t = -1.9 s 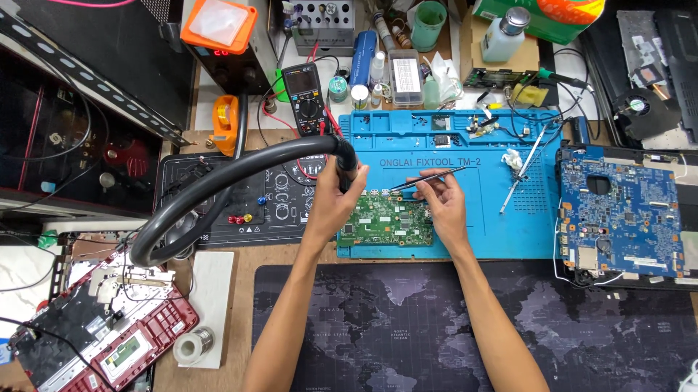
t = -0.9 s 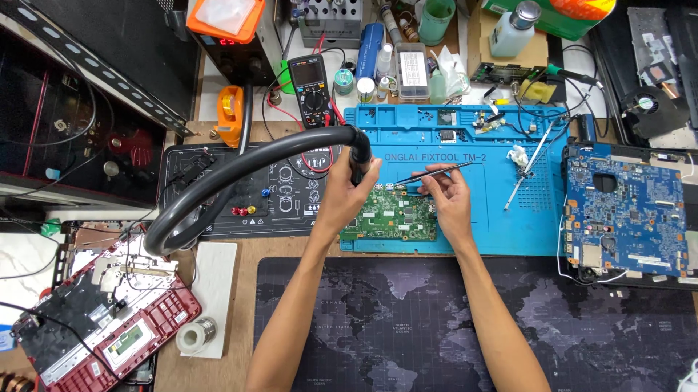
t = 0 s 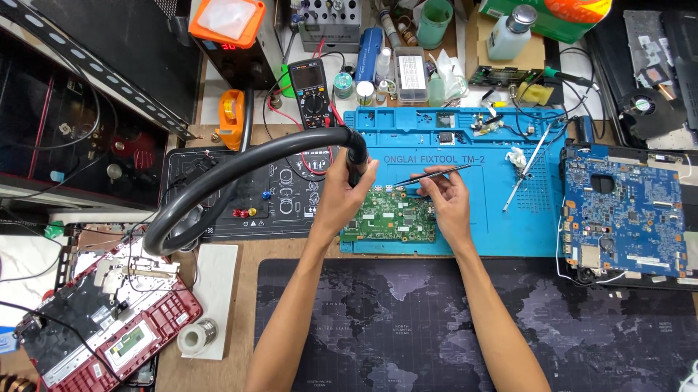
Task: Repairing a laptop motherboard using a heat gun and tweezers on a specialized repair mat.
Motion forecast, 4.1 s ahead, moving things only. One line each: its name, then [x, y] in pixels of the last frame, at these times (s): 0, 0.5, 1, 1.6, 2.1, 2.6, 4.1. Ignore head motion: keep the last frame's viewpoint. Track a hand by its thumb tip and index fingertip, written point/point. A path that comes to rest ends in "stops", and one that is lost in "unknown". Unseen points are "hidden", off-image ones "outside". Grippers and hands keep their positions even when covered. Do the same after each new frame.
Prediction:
metal tweezers: [433, 174] [432, 177] [397, 183] [392, 185] stops
right hand: [423, 179]/[425, 171] [419, 181]/[419, 174] [386, 187]/[388, 179] [378, 190]/[383, 183] stops

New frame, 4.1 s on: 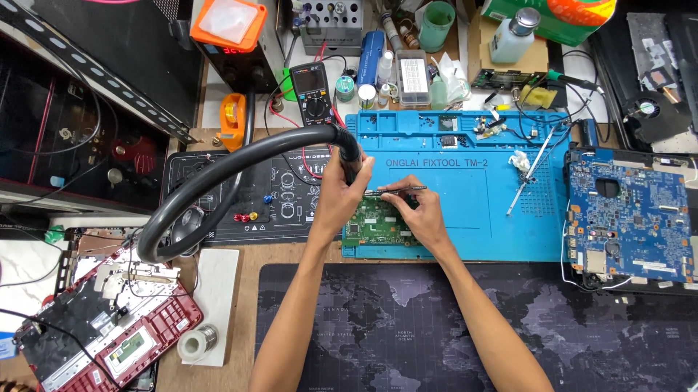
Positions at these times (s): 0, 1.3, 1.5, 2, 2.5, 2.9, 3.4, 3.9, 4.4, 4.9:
black heat gun with hose: [350, 157] [343, 159] [349, 159] [353, 157] [353, 156] [351, 157] [351, 158] [349, 157] [350, 158] [330, 169]
metal tweezers: [395, 191] [451, 144] [462, 128] [452, 128] [418, 185] [399, 194] [397, 193] [397, 193] [397, 193] [459, 140]
left hand: [371, 158]/[367, 164] [367, 160]/[364, 164] [373, 162]/[369, 165] [376, 161]/[372, 162] [375, 159]/[373, 162] [373, 159]/[370, 163] [373, 160]/[370, 164] [370, 160]/[367, 164] [372, 162]/[370, 165] [357, 167]/[351, 166]
right hand: [380, 195]/[383, 190] [443, 147]/[444, 144] [448, 132]/[452, 126] [440, 130]/[445, 125] [403, 188]/[404, 183] [384, 198]/[388, 194] [383, 198]/[386, 191] [382, 198]/[384, 193] [382, 197]/[385, 192] [449, 142]/[453, 139]

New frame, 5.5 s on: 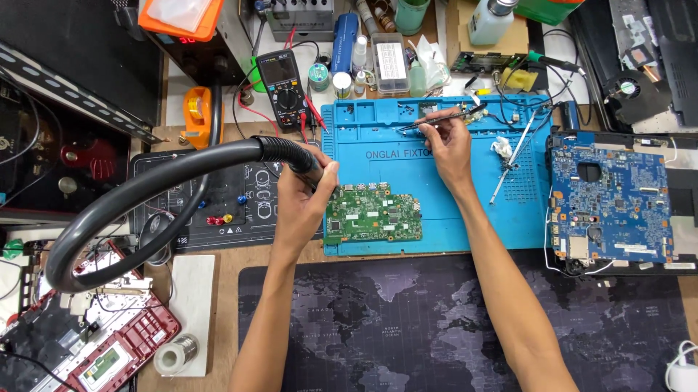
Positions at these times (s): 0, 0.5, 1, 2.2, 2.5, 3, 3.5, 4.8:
black heat gun with hose: [306, 167] [320, 161] [322, 155] [321, 157] [321, 156] [320, 156] [307, 160] [309, 163]
metal tweezers: [434, 121] [400, 177] [379, 188] [377, 189] [377, 189] [376, 189] [380, 187] [422, 153]
left hand: [335, 164]/[330, 165] [349, 164]/[344, 164] [345, 159]/[342, 162] [346, 162]/[343, 165] [346, 161]/[343, 165] [345, 160]/[342, 164] [334, 160]/[329, 163] [338, 165]/[335, 164]
right hand: [421, 123]/[426, 118] [383, 180]/[386, 175] [362, 194]/[365, 188] [361, 195]/[363, 189] [361, 195]/[363, 190] [362, 195]/[362, 190] [365, 192]/[367, 187] [404, 156]/[405, 152]

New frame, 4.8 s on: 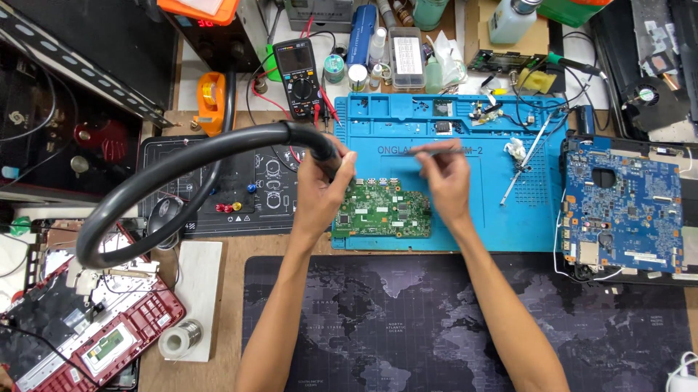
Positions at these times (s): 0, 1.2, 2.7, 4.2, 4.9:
metal tweezers: [436, 150] [389, 186] [389, 185] [411, 173] [387, 187]
right hand: [418, 152]/[420, 148] [373, 190]/[376, 185] [376, 189]/[378, 184] [394, 176]/[399, 170] [373, 192]/[377, 187]

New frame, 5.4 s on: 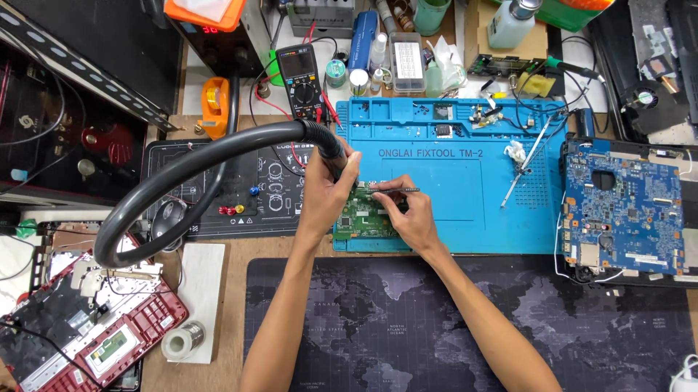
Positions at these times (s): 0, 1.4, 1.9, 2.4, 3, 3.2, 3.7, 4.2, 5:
black heat gun with hose: [333, 152] [321, 176] [333, 188] [369, 206] [320, 201] [307, 188] [243, 158] [169, 156] [133, 48]
metal tweezers: [388, 191] [463, 128] [450, 182] [448, 191] stops
left hand: [359, 157]/[354, 160] [340, 161]/[330, 164] [323, 180]/[334, 170] [374, 237]/[356, 191] [314, 241]/[305, 209] [293, 227]/[272, 194] [231, 201]/[202, 170] [172, 212]/[144, 198] [149, 100]/[153, 102]
right hand: [372, 195]/[375, 190] [452, 131]/[459, 126] [443, 200]/[460, 181] [381, 215]/[355, 209] [325, 203]/[311, 190] [302, 214]/[294, 201] [229, 273]/[211, 265] [280, 274]/[265, 275] [264, 278]/[267, 267]

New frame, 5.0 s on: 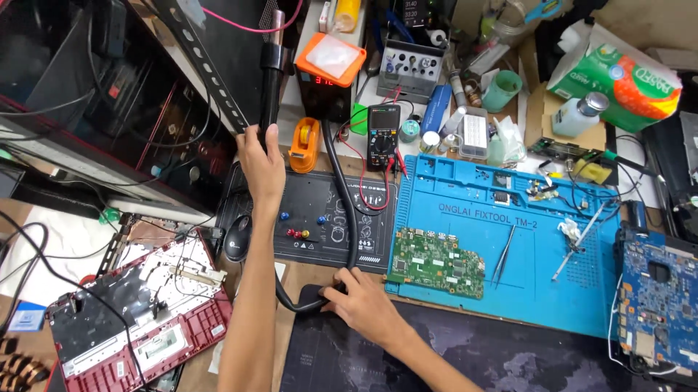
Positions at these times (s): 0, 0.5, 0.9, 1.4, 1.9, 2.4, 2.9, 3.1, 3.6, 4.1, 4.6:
black heat gun with hose: [270, 87] [277, 68] [281, 60] stops
metal tweezers: [504, 254] [504, 254] [504, 254] [504, 254] [504, 254] [511, 251] [515, 240] [522, 240] stops
left hand: [270, 128]/[266, 130] [281, 108]/[269, 106] [285, 97]/[268, 83] [289, 110]/[266, 96] [396, 208]/[398, 203] [399, 204]/[402, 196] [429, 133]/[429, 120] [437, 125]/[431, 111] [438, 99]/[426, 75] [413, 107]/[422, 72] [418, 116]/[426, 81]
right hand: [324, 304]/[328, 294] [328, 290]/[331, 291] [328, 288]/[320, 276] [328, 296]/[328, 280] [508, 255]/[519, 252] [510, 261]/[511, 253] [524, 239]/[518, 229] [528, 236]/[520, 225] [529, 238]/[524, 225] [529, 238]/[525, 225] [521, 241]/[523, 226]

